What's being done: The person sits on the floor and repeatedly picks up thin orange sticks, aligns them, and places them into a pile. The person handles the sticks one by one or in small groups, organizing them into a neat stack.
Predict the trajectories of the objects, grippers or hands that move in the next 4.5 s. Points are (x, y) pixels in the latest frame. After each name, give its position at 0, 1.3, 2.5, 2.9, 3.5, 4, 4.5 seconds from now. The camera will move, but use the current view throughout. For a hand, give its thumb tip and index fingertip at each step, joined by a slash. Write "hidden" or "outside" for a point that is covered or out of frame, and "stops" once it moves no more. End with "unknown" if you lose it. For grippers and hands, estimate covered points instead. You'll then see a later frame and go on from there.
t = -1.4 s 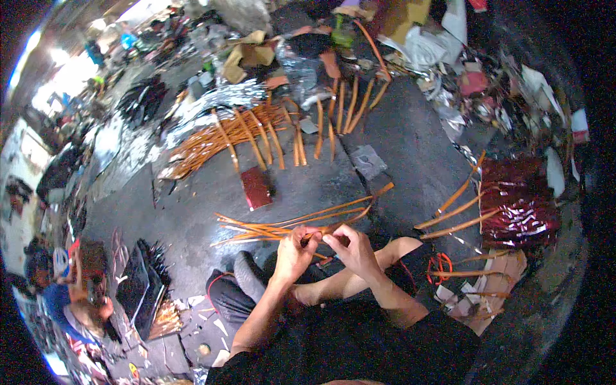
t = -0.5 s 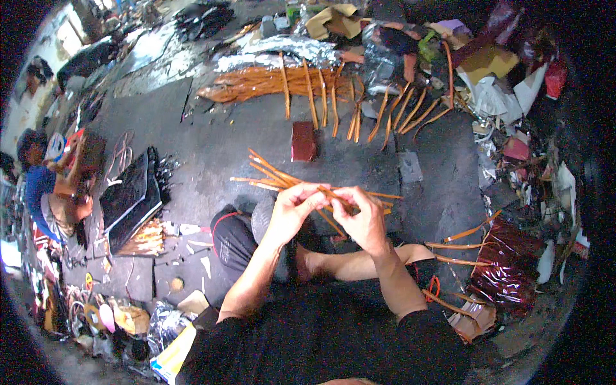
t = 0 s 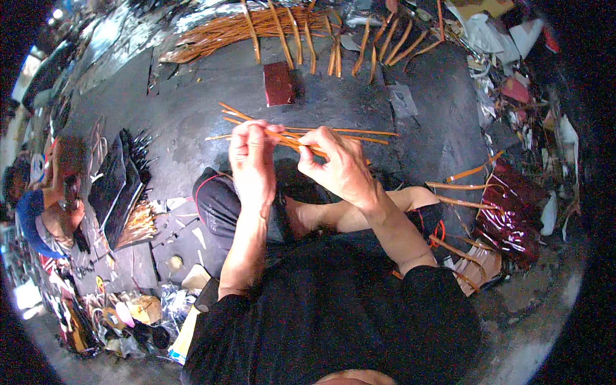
thin orange stick: (306, 146) (268, 155) (319, 135) stops
left hand: (253, 129)/(262, 125) (143, 143)/(146, 137) (227, 134)/(228, 127) (204, 163)/(202, 157) (254, 131)/(253, 124) (244, 141)/(243, 135) (248, 139)/(247, 133)
right hand: (303, 150)/(307, 142) (359, 174)/(363, 168) (406, 107)/(408, 104) (394, 71)/(396, 66) (413, 74)/(417, 67) (399, 64)/(406, 59) (396, 69)/(397, 66)

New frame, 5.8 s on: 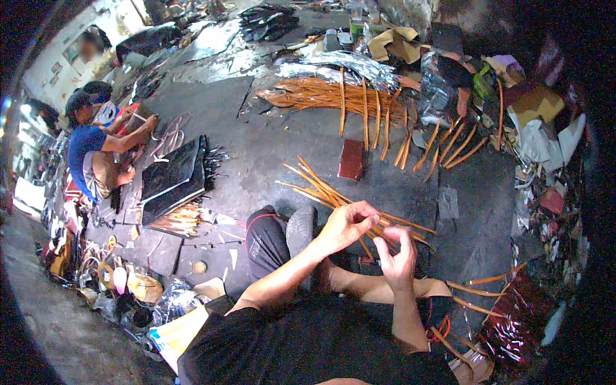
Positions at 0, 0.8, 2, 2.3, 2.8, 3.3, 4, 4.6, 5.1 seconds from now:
thin orange stick: (381, 228) (378, 215) (357, 209) (351, 212) (320, 234) (353, 239) (374, 243) (386, 214) (386, 214)
left hand: (375, 220)/(375, 219) (354, 208)/(360, 197) (267, 157)/(274, 153) (248, 153)/(256, 149) (233, 186)/(227, 178) (344, 242)/(346, 236) (345, 235)/(347, 232) (320, 199)/(321, 190) (289, 198)/(289, 193)
right hand: (378, 239)/(389, 231) (368, 216)/(373, 208) (390, 243)/(396, 238) (395, 247)/(401, 242) (335, 242)/(340, 244) (359, 245)/(362, 241) (407, 255)/(411, 253) (449, 204)/(453, 200) (454, 169)/(453, 162)

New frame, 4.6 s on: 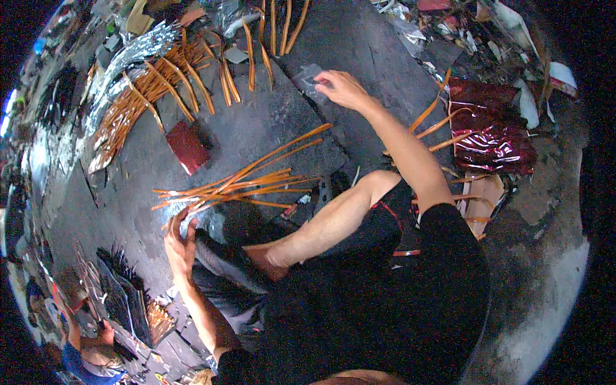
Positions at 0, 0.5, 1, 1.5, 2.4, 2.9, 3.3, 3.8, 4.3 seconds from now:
thin orange stick: (298, 27) (298, 27) (314, 85) (245, 215) (205, 245) (191, 250) (198, 245) (204, 240) (252, 171)
left hand: (193, 221)/(187, 210) (178, 241)/(174, 234) (249, 175)/(249, 162) (225, 216)/(223, 197) (130, 263)/(131, 253) (112, 279)/(105, 267) (106, 278)/(102, 267) (101, 277)/(99, 267) (148, 238)/(140, 233)
right hand: (317, 87)/(318, 80) (298, 46)/(292, 41) (327, 85)/(327, 84) (248, 217)/(239, 203) (228, 236)/(228, 232) (262, 225)/(261, 222) (278, 223)/(277, 219) (302, 212)/(301, 206) (335, 123)/(335, 115)

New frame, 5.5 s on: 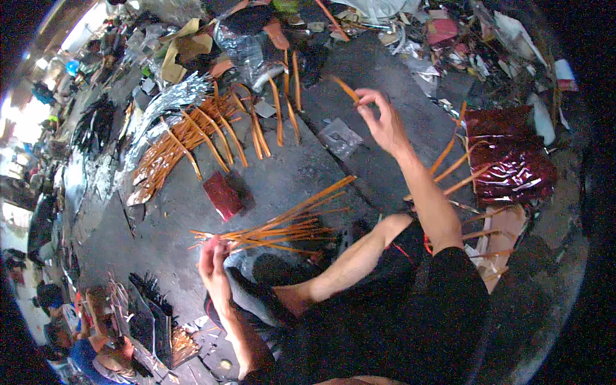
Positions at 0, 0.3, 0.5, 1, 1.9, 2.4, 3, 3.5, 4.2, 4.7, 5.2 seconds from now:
thin orange stick: (348, 91) (300, 244) (275, 278) (247, 302) (237, 281) (239, 279) (250, 270) (268, 227) hidden hidden hidden
thin orange stick: (296, 82) (296, 82) (296, 82) (296, 82) (296, 82) (296, 82) (296, 82) (296, 82) (300, 78) (360, 90) (272, 267)
left hand: (218, 247)/(217, 237) (287, 237)/(282, 221) (259, 253)/(262, 249) (236, 276)/(234, 271) (161, 281)/(162, 271) (149, 283)/(150, 274) (145, 274)/(148, 267) (174, 263)/(164, 265) (189, 287)/(185, 283) (213, 250)/(210, 240) (255, 256)/(257, 248)
right hand: (361, 107)/(363, 103) (308, 227)/(300, 219) (275, 266)/(270, 250) (244, 282)/(244, 273) (292, 266)/(289, 264) (309, 264)/(308, 260) (326, 255)/(322, 251) (330, 207)/(329, 199) (309, 102)/(301, 100) (358, 88)/(356, 81) (270, 268)/(266, 255)

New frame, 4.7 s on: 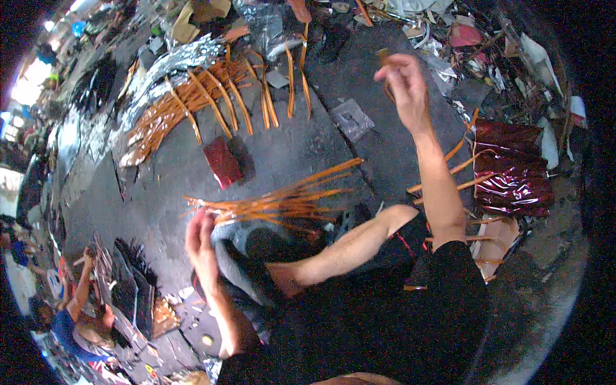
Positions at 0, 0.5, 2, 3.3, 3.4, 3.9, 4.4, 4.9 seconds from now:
thin orange stick: (387, 72) (278, 247) (239, 250) (276, 197) (276, 197) hidden hidden hidden
thin orange stick: (303, 74) (303, 74) (303, 74) (303, 74) (303, 74) (339, 83) (289, 231) (267, 235)
left hand: (208, 221)/(205, 210) (257, 230)/(259, 222) (138, 260)/(139, 251) (177, 236)/(169, 229) (178, 236)/(170, 228) (193, 251)/(190, 241) (261, 240)/(263, 237) (237, 249)/(236, 236)
right hand: (385, 70)/(383, 63) (273, 245)/(270, 231) (310, 245)/(310, 240) (331, 147)/(323, 131) (326, 138)/(315, 124) (348, 79)/(345, 73) (275, 251)/(271, 231) (250, 256)/(252, 247)

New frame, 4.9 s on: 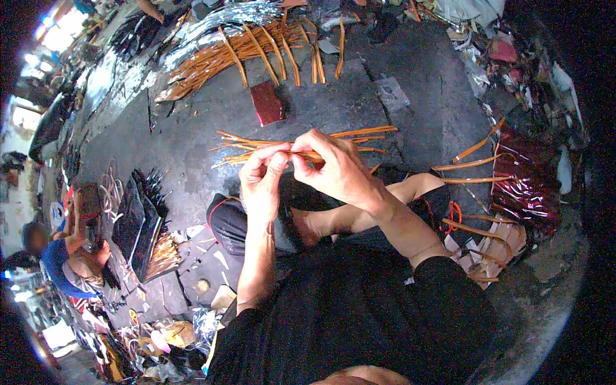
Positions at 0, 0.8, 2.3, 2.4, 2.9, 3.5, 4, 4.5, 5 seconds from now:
thin orange stick: (310, 154) (282, 157) (257, 151) (252, 141) (306, 141) hidden hidden hidden hidden
thin orange stick: (342, 48) (342, 48) (342, 48) (342, 48) (342, 48) (350, 43) (350, 156) (328, 165) (322, 168)
left hand: (282, 155)/(283, 144) (187, 161)/(190, 155) (172, 144)/(176, 136) (156, 133)/(161, 121) (198, 166)/(194, 161) (221, 169)/(221, 163) (359, 168)/(343, 138) (304, 157)/(305, 152) (289, 153)/(298, 150)
right hand: (295, 160)/(301, 149) (326, 162)/(328, 153) (290, 177)/(287, 137) (268, 177)/(261, 145) (354, 110)/(353, 99) (363, 59)/(362, 56) (367, 165)/(364, 160) (318, 176)/(317, 152) (313, 165)/(313, 156)

